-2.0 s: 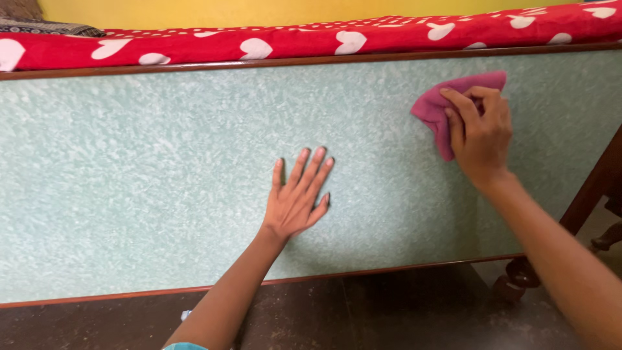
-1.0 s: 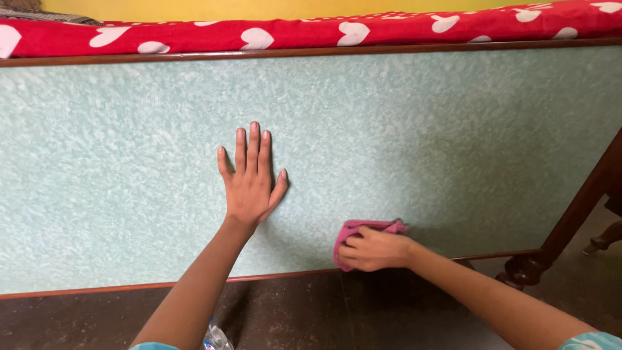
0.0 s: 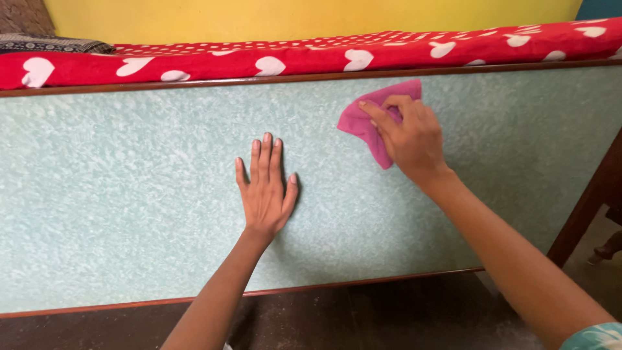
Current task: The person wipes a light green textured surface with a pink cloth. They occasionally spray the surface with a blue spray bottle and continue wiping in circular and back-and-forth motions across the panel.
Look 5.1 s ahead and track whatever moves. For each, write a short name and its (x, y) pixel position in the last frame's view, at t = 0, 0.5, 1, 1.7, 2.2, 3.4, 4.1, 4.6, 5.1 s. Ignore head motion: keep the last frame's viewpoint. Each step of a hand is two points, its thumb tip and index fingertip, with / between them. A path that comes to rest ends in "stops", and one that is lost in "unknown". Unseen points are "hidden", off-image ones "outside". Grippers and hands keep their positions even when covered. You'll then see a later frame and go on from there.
pink cloth: (381, 117) (354, 171) (492, 120) (378, 139) (580, 131) (384, 159) (591, 149) (386, 176) (450, 162)
left hand: (292, 176)/(275, 142) (309, 167)/(295, 131) (308, 168)/(295, 131) (320, 162)/(304, 126) (389, 170)/(396, 135) (317, 184)/(310, 147) (326, 181)/(312, 149) (330, 186)/(312, 149) (325, 189)/(312, 152)
right hand: (378, 124)/(366, 105) (354, 184)/(330, 170) (495, 117)/(504, 101) (375, 148)/(361, 129) (590, 131)/(605, 107) (381, 180)/(366, 161) (573, 162)/(603, 132) (386, 189)/(375, 168) (445, 172)/(444, 153)

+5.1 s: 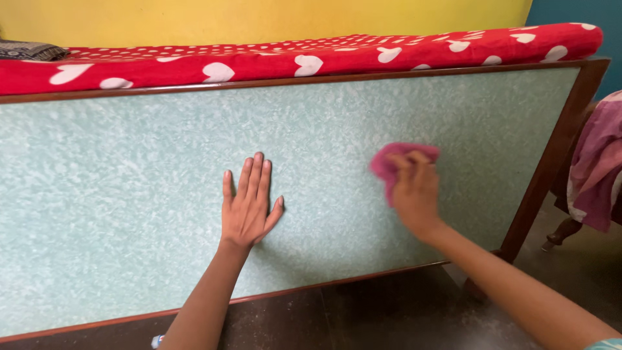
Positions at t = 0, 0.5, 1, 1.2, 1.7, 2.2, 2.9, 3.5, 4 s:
pink cloth: (400, 165) (513, 158) (395, 176) (334, 201) (415, 177) (498, 179) (342, 226) (396, 214) (499, 210)
left hand: (279, 197)/(264, 161) (280, 201)/(263, 167) (288, 200)/(266, 162) (290, 202)/(267, 163) (291, 223)/(284, 187) (295, 222)/(286, 190) (289, 234)/(277, 190) (281, 242)/(282, 208) (287, 240)/(284, 210)
right hand: (397, 176)/(394, 157) (503, 171)/(518, 146) (390, 186)/(394, 163) (339, 215)/(322, 194) (413, 184)/(412, 169) (497, 188)/(507, 170) (346, 232)/(337, 221) (397, 225)/(389, 217) (505, 218)/(514, 197)

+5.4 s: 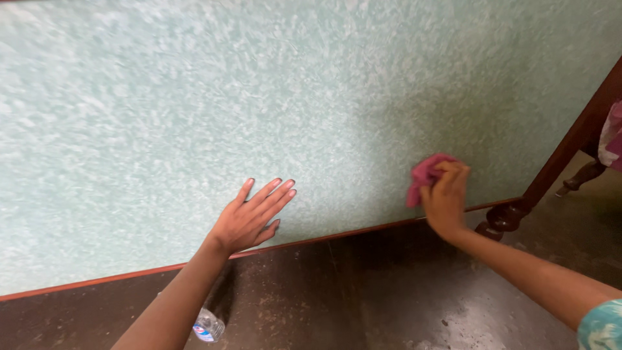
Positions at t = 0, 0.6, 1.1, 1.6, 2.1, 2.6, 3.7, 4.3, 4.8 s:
pink cloth: (431, 176) (501, 185) (358, 219) (353, 214) (488, 189) (487, 196) (415, 214) (364, 226) (277, 246)
left hand: (276, 221)/(291, 190) (280, 220)/(293, 191) (269, 224)/(292, 188) (271, 219)/(300, 192) (290, 226)/(299, 195) (290, 229)/(298, 197) (227, 213)/(228, 175) (234, 219)/(226, 176) (235, 219)/(225, 176)
right hand: (425, 182)/(438, 166) (504, 185)/(517, 173) (360, 219)/(364, 208) (360, 221)/(349, 213) (480, 194)/(487, 179) (482, 201)/(485, 191) (416, 230)/(398, 225) (363, 240)/(352, 241) (279, 260)/(268, 258)

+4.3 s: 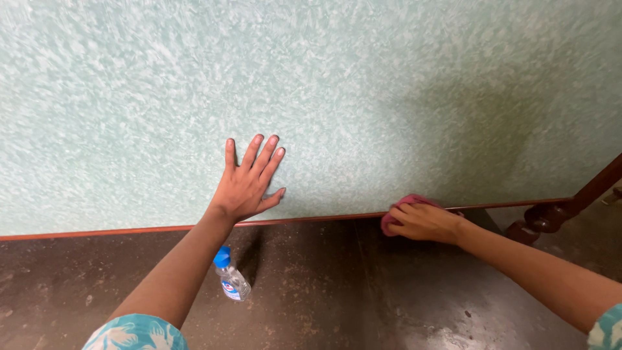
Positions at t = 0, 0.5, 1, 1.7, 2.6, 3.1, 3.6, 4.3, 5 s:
pink cloth: (406, 212) (319, 222) (299, 221) (413, 211) (589, 190) outside (536, 2) (409, 143) (435, 140)
left hand: (282, 192)/(279, 150) (283, 192)/(278, 150) (282, 194)/(276, 152) (324, 201)/(355, 183) (359, 192)/(378, 166) (376, 157)/(397, 127) (311, 81)/(296, 28) (288, 96)/(292, 45) (295, 95)/(285, 45)
right hand: (404, 225)/(393, 225) (320, 236)/(310, 233) (285, 236)/(280, 228) (409, 223)/(403, 219) (582, 197)/(565, 184) outside (518, 17)/outside (408, 165)/(385, 165) (433, 160)/(412, 156)

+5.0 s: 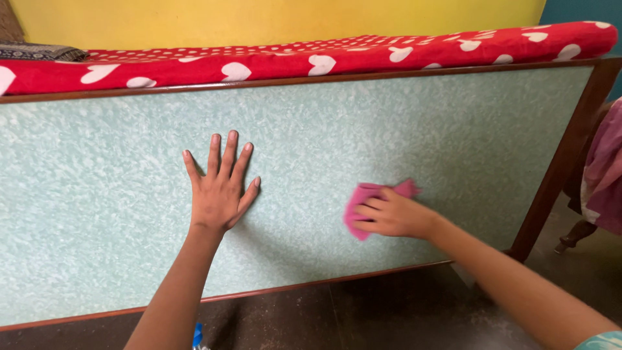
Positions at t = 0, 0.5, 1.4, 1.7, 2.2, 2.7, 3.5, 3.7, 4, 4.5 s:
pink cloth: (373, 206) (427, 117) (283, 252) (276, 277) (292, 291) (303, 272) (409, 170) (416, 167) (419, 159) (426, 159)
clear spray bottle with blue nozzle: (198, 342) (198, 342) (198, 342) (198, 342) outside outside (308, 239) (339, 219) (348, 207) (333, 192)
left hand: (257, 180)/(247, 144) (258, 178)/(247, 144) (193, 284)/(139, 257) (193, 349)/(117, 324) (202, 344)/(180, 346) (201, 331)/(177, 335) (320, 189)/(304, 190) (347, 170)/(333, 172) (352, 154)/(342, 165) (338, 151)/(331, 162)
right hand: (375, 223)/(357, 220) (418, 126)/(414, 116) (287, 269)/(267, 268) (282, 294)/(262, 294) (296, 309)/(279, 308) (308, 290)/(291, 288) (405, 189)/(388, 184) (409, 185)/(394, 176) (411, 178)/(397, 169) (418, 177)/(404, 167)

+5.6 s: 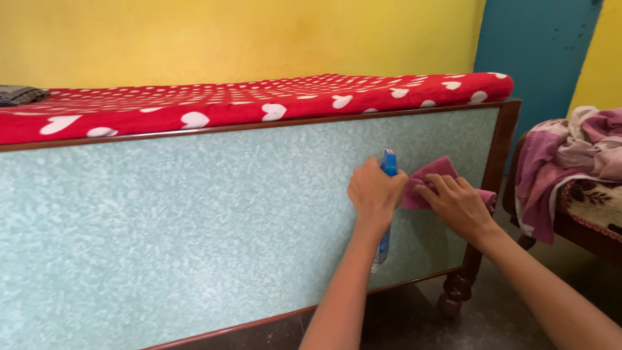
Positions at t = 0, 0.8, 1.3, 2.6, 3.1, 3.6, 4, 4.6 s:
pink cloth: (439, 186) (511, 197) (512, 250) (494, 280) (433, 185) (373, 163) (219, 179) (324, 154)
clear spray bottle with blue nozzle: (385, 214) (452, 219) (453, 279) outside (435, 335) stops
left hand: (394, 169)/(381, 173) (458, 180)/(447, 186) (465, 247)/(449, 248) outside/(457, 314) (350, 188)/(344, 182) (173, 172)/(151, 143) (167, 174)/(143, 145) (169, 175)/(143, 147)
right hand: (433, 198)/(420, 185) (506, 213)/(491, 193) (515, 266)/(490, 250) (495, 294)/(474, 277) (434, 188)/(430, 174) (377, 156)/(392, 148) (222, 186)/(211, 171) (303, 159)/(306, 141)

